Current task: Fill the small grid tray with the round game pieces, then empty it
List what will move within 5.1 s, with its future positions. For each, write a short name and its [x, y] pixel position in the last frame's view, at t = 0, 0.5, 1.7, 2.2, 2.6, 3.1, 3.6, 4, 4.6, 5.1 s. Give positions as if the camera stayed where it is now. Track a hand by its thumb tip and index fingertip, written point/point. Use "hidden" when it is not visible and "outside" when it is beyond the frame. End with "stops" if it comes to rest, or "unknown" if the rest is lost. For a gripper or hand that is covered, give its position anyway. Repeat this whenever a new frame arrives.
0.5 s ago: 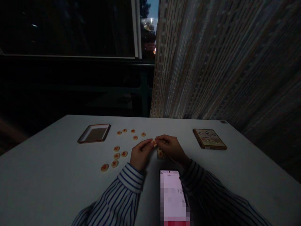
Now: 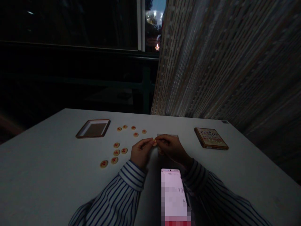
round wooden game piece with red character: [154, 142] [154, 142] [161, 140] [162, 144] [162, 145] stops
right hand: [157, 142]/[154, 141] [156, 144]/[153, 140] [162, 143]/[160, 137] [164, 145]/[164, 144] [164, 146]/[164, 146] [164, 146]/[165, 147] [164, 147]/[165, 148] [163, 147]/[165, 148] [163, 147]/[165, 149] [166, 140]/[165, 140]

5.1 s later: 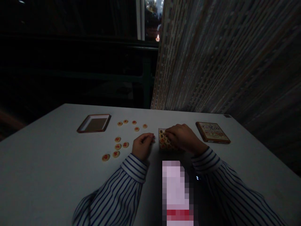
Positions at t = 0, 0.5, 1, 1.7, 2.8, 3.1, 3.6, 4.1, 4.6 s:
left hand: [153, 134]/[154, 135] [156, 138]/[156, 137] [164, 148]/[162, 142] [163, 150]/[163, 143] [163, 150]/[163, 143] [163, 150]/[163, 143] [164, 150]/[163, 144] [163, 150]/[163, 144] [160, 146]/[158, 140]
right hand: [168, 134]/[167, 134] [181, 132]/[177, 130] [185, 144]/[182, 138] [185, 145]/[180, 139] [185, 145]/[180, 139] [185, 146]/[180, 139] [183, 148]/[179, 143] [183, 148]/[180, 144] [189, 143]/[185, 139]

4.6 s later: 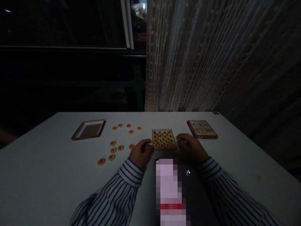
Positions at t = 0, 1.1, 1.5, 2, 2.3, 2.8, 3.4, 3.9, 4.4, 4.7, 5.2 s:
round wooden game piece with red character: [139, 128] [139, 128] [140, 129] [141, 127] [141, 120] [146, 117] [153, 121] [157, 124] [157, 124] [158, 126] [159, 129]
left hand: [152, 146]/[151, 141] [137, 125]/[136, 121] [141, 130]/[142, 127] [141, 127]/[142, 124] [141, 121]/[142, 115] [150, 118]/[148, 114] [156, 121]/[156, 119] [157, 123]/[159, 120] [156, 123]/[158, 123] [156, 125]/[157, 125] [152, 128]/[153, 128]
right hand: [180, 141]/[176, 137] [173, 129]/[170, 127] [165, 122]/[162, 120] [165, 123]/[161, 122] [164, 124]/[161, 123] [164, 120]/[160, 118] [163, 121]/[160, 120] [161, 124]/[157, 121] [159, 127]/[156, 122] [159, 128]/[156, 124] [160, 130]/[159, 129]

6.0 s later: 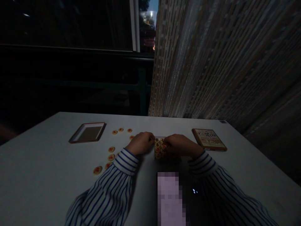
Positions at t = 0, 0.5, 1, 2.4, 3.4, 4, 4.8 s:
left hand: [153, 141]/[155, 141] [154, 142]/[155, 141] [154, 142]/[155, 141] [154, 142]/[155, 141] [154, 139]/[154, 138] [153, 137]/[155, 135] [152, 159]/[154, 154]
right hand: [167, 148]/[167, 147] [168, 149]/[167, 148] [167, 147]/[166, 149] [168, 148]/[167, 150] [170, 142]/[168, 141] [183, 145]/[179, 141] [181, 149]/[178, 146]

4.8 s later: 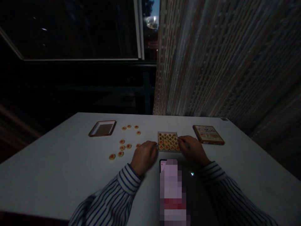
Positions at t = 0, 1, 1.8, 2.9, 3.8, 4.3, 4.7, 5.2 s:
round wooden game piece with red character: [122, 148] [122, 148] hidden [123, 144] [125, 138] [138, 128] [149, 136] [154, 139]
left hand: [155, 148]/[157, 145] [146, 145]/[148, 142] [121, 142]/[122, 139] [124, 145]/[122, 140] [127, 139]/[125, 135] [140, 127]/[135, 125] [150, 136]/[146, 133] [155, 142]/[153, 137]
right hand: [180, 141]/[178, 139] [175, 136]/[173, 135] [136, 141]/[134, 140] [138, 145]/[135, 146] [139, 144]/[137, 144] [148, 134]/[146, 134] [155, 129]/[154, 129] [157, 138]/[157, 139]

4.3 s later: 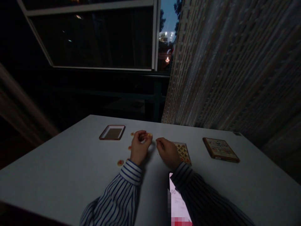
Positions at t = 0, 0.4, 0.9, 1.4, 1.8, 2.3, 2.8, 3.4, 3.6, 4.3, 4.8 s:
round wooden game piece with red character: [149, 136] [159, 144] [164, 148] [167, 149] [167, 152] [165, 148] [165, 146] [165, 147] [165, 147] [168, 149] [183, 147]
left hand: [151, 136]/[146, 132] [160, 145]/[156, 141] [165, 152]/[163, 147] [165, 148]/[164, 147] [166, 150]/[166, 150] [163, 147]/[162, 145] [164, 148]/[164, 144] [164, 148]/[164, 146] [164, 148]/[163, 145] [167, 149]/[167, 147] [168, 153]/[167, 151]
right hand: [159, 143]/[155, 142] [166, 139]/[164, 138] [168, 148]/[167, 149] [169, 147]/[168, 149] [169, 149]/[167, 151] [168, 149]/[166, 148] [168, 148]/[165, 146] [167, 148]/[165, 146] [168, 148]/[165, 146] [170, 152]/[168, 148] [185, 150]/[182, 147]

